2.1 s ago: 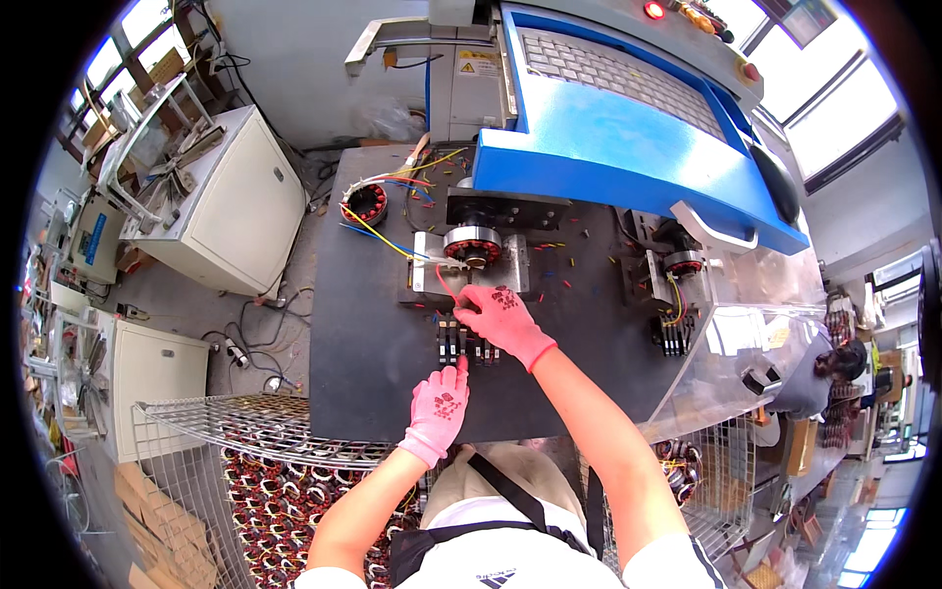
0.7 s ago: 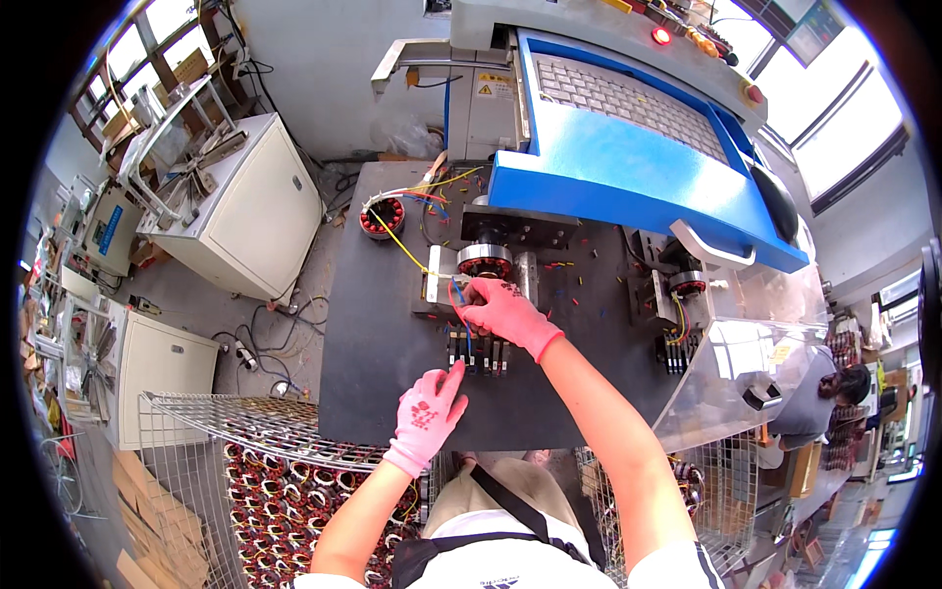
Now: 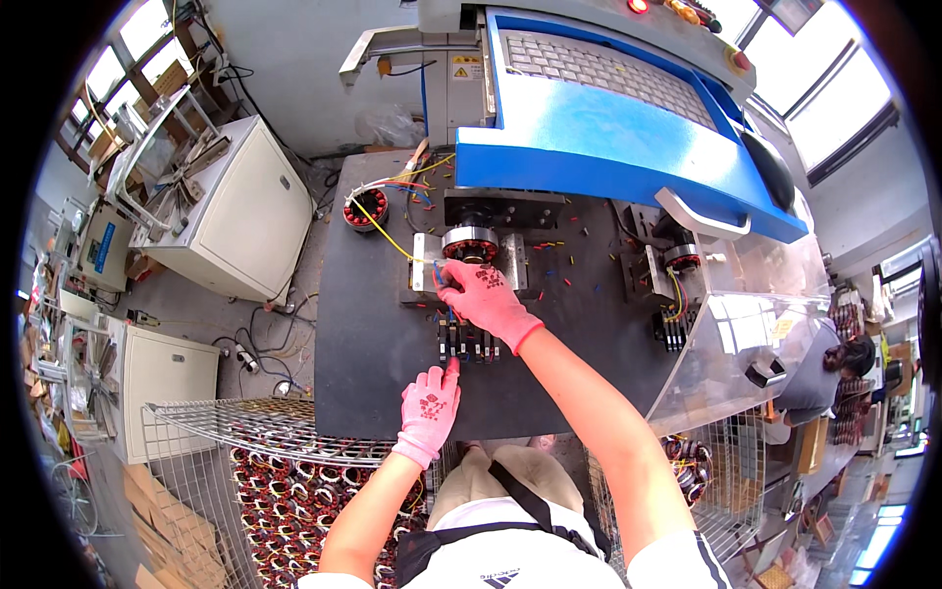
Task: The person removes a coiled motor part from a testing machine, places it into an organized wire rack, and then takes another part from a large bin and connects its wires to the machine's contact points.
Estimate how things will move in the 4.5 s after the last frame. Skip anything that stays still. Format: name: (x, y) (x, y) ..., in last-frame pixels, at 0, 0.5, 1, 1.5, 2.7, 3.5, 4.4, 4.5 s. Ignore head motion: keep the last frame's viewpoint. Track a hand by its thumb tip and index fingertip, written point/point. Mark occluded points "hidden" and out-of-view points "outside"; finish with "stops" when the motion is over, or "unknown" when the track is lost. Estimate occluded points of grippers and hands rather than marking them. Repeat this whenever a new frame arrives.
clear sliding safety cover with black handle: (743, 339) (743, 339) (743, 339) (743, 339) (743, 339) (580, 331) (462, 347) (462, 347)
left hand: (455, 389)/(453, 361) (454, 390)/(452, 360) (421, 308)/(395, 286) (443, 356)/(440, 330) (436, 379)/(423, 353) (542, 468)/(520, 454) (669, 379)/(662, 350) (666, 379)/(658, 351)
right hand: (444, 292)/(448, 282) (439, 291)/(445, 283) (444, 295)/(452, 290) (422, 298)/(416, 311) (492, 361)/(493, 333) (687, 414)/(682, 411) (669, 328)/(688, 294) (666, 315)/(660, 291)

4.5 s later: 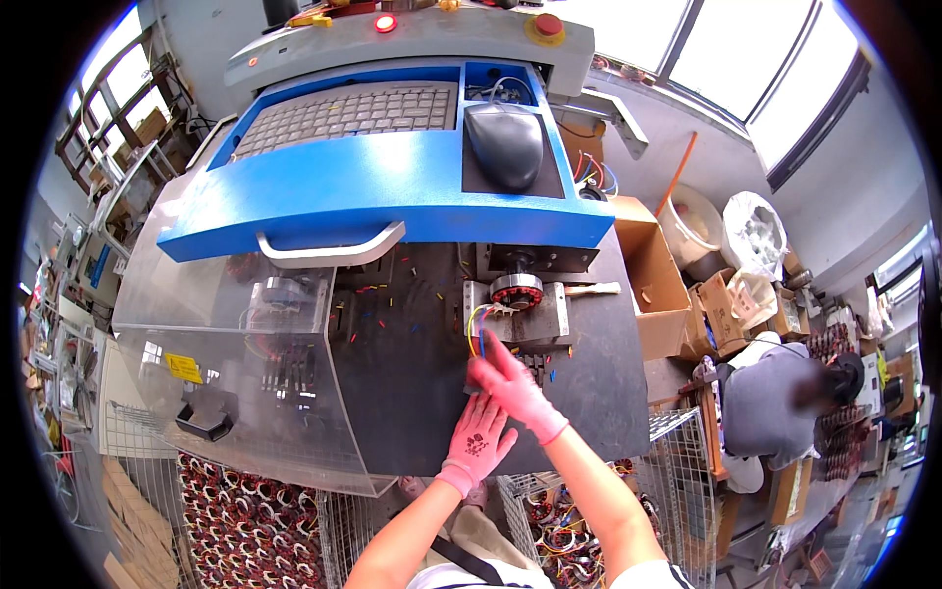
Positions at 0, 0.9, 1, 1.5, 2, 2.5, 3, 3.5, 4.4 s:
red coiled motor stator with wire leads: (515, 292) (465, 555) (435, 578) outside outside (269, 514) (274, 513) (275, 528) hidden
left hand: (512, 433)/(502, 401) (431, 532)/(476, 514) (408, 551)/(453, 537) outside outside outside outside outside (529, 512)/(519, 485)
right hand: (478, 360)/(489, 332) (455, 497)/(447, 487) (432, 512)/(422, 498) outside outside (282, 516)/(277, 515) (287, 517)/(281, 515) (296, 533)/(284, 528) (573, 535)/(571, 536)

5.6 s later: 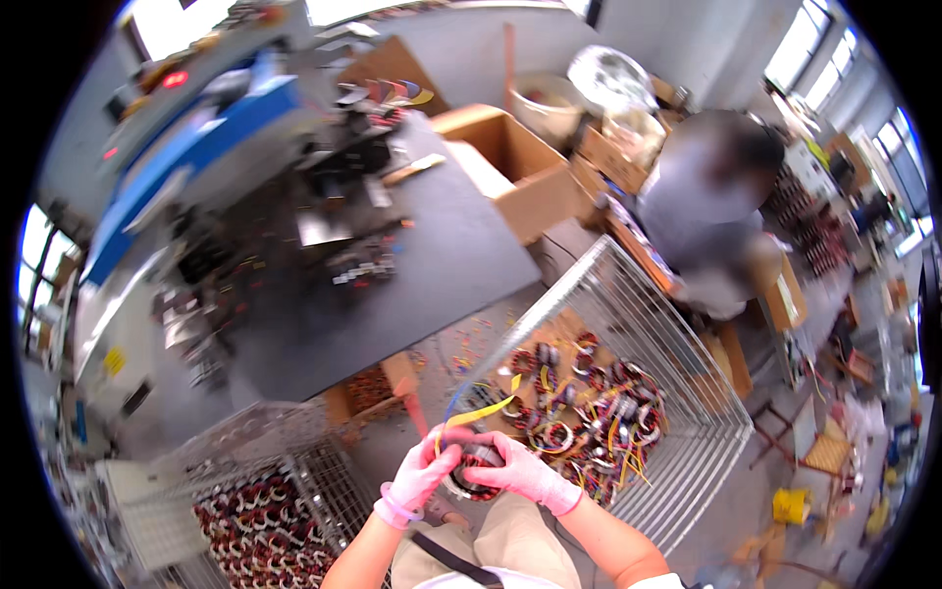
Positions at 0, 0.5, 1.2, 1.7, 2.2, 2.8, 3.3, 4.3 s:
red coiled motor stator with wire leads: (475, 470) (384, 527) (375, 345) (352, 294) (324, 206) stops
left hand: (453, 449)/(463, 434) (169, 537)/(186, 542) (283, 306)/(292, 314) (282, 310)/(287, 310) (322, 292)/(321, 280) (344, 307)/(341, 292) (385, 331)/(371, 305) (365, 319)/(345, 291)
right hand: (471, 473)/(472, 444) (358, 518)/(366, 493) (367, 337)/(379, 312) (354, 282)/(364, 268) (328, 215)/(325, 190) (319, 264)/(327, 274) (342, 258)/(347, 252) (331, 251)/(336, 251)

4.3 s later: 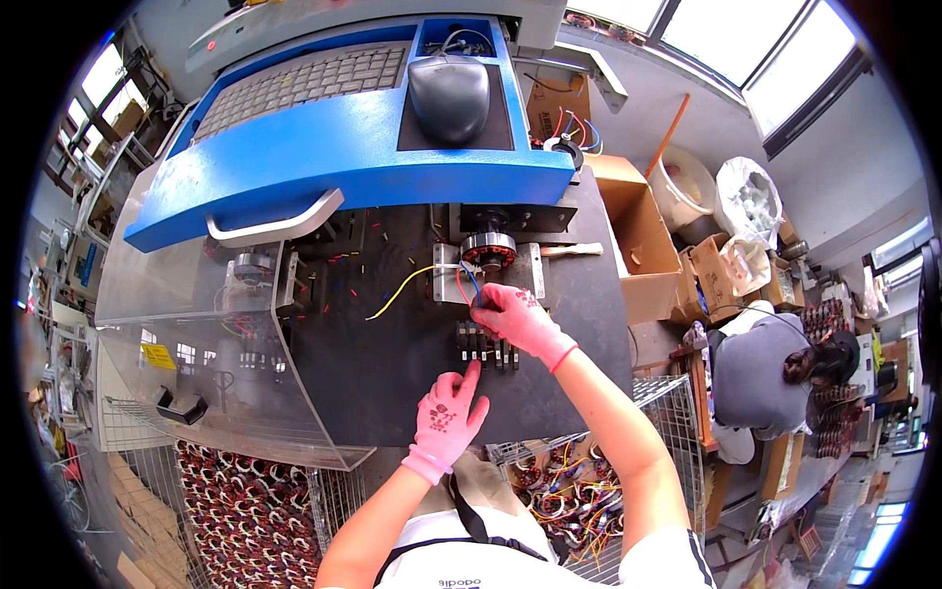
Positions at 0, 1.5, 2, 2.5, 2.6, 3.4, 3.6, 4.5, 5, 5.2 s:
clear sliding safety cover with black handle: (203, 361) (203, 361) (203, 361) (205, 358) (257, 388) (250, 410) (154, 425) stops
left hand: (481, 399)/(473, 364) (471, 400)/(467, 365) (470, 403)/(465, 371) (434, 480)/(432, 455) (406, 488)/(400, 464) (282, 419)/(259, 400) (261, 426)/(240, 406) (270, 406)/(254, 377) (287, 389)/(270, 361) (271, 391)/(264, 365)
right hand: (474, 314)/(479, 315) (473, 328)/(475, 320) (470, 333)/(473, 323) (370, 465)/(364, 448) (417, 454)/(413, 442) (487, 392)/(479, 377) (434, 395)/(428, 380) (250, 338)/(262, 308) (259, 266)/(258, 239) (255, 291)/(255, 267)

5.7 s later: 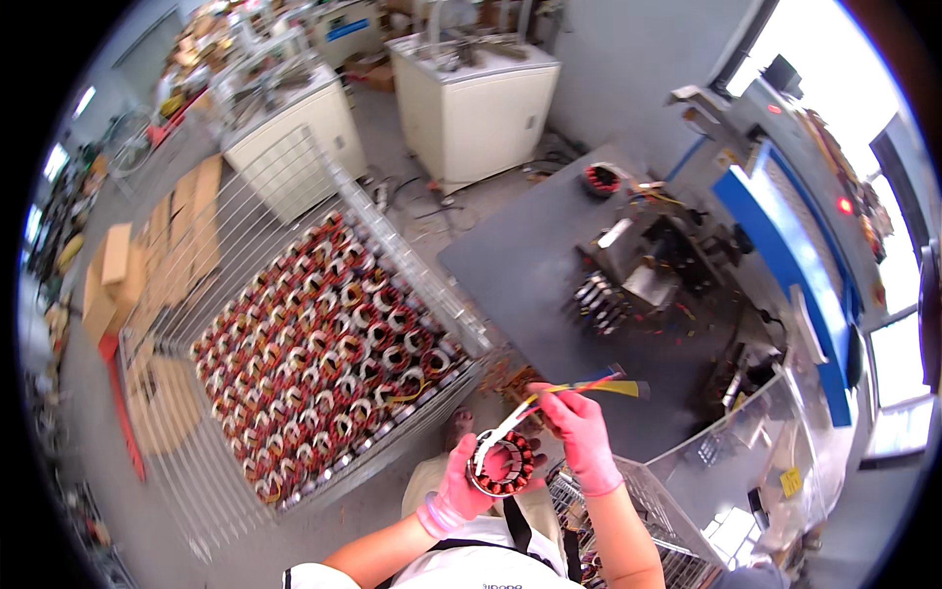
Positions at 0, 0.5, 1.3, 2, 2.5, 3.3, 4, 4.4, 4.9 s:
red coiled motor stator with wire leads: (500, 464) (413, 495) (383, 386) (383, 375) (384, 376) hidden hidden hidden hidden
left hand: (468, 430)/(527, 426) (370, 475)/(423, 463) (349, 492)/(366, 486) (373, 507)/(386, 501) (370, 501)/(381, 493) (405, 475)/(417, 465) (599, 538)/(617, 524) (588, 541)/(606, 530) (529, 566)/(530, 558)
right hand: (549, 394)/(534, 390) (411, 475)/(407, 458) (388, 402)/(384, 392) (394, 382)/(387, 377) (390, 392)/(388, 379) (494, 455)/(502, 450) (534, 565)/(536, 567) (536, 579)/(538, 575) (529, 588)/(554, 569)

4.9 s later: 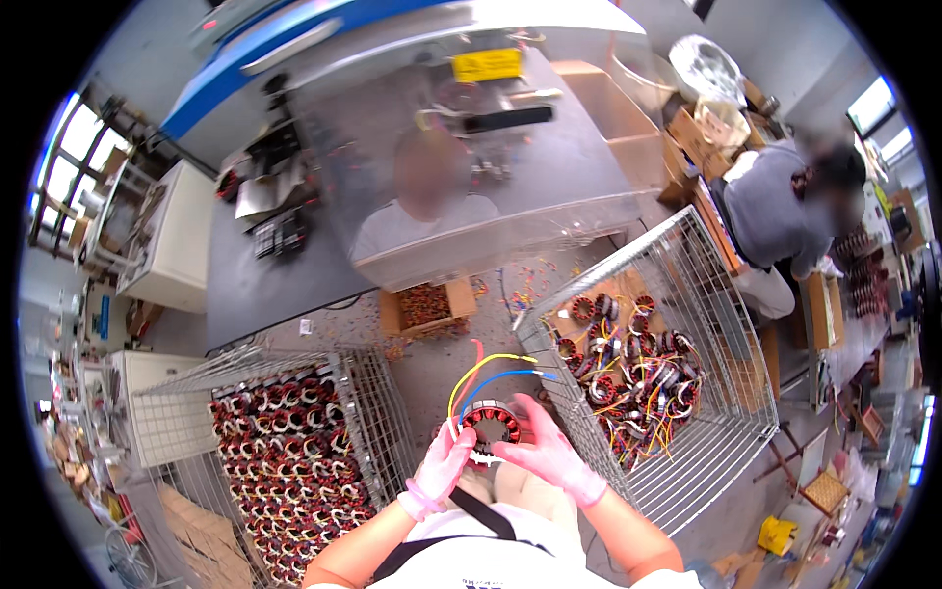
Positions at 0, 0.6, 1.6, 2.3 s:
red coiled motor stator with wire leads: (490, 431) (378, 466) (399, 325) (269, 210)
left hand: (471, 432)/(477, 423) (330, 431)/(352, 442) (290, 326)/(316, 330) (227, 283)/(233, 277)
right hand: (500, 447)/(520, 403) (356, 470)/(381, 440) (384, 310)/(403, 291) (275, 212)/(282, 189)

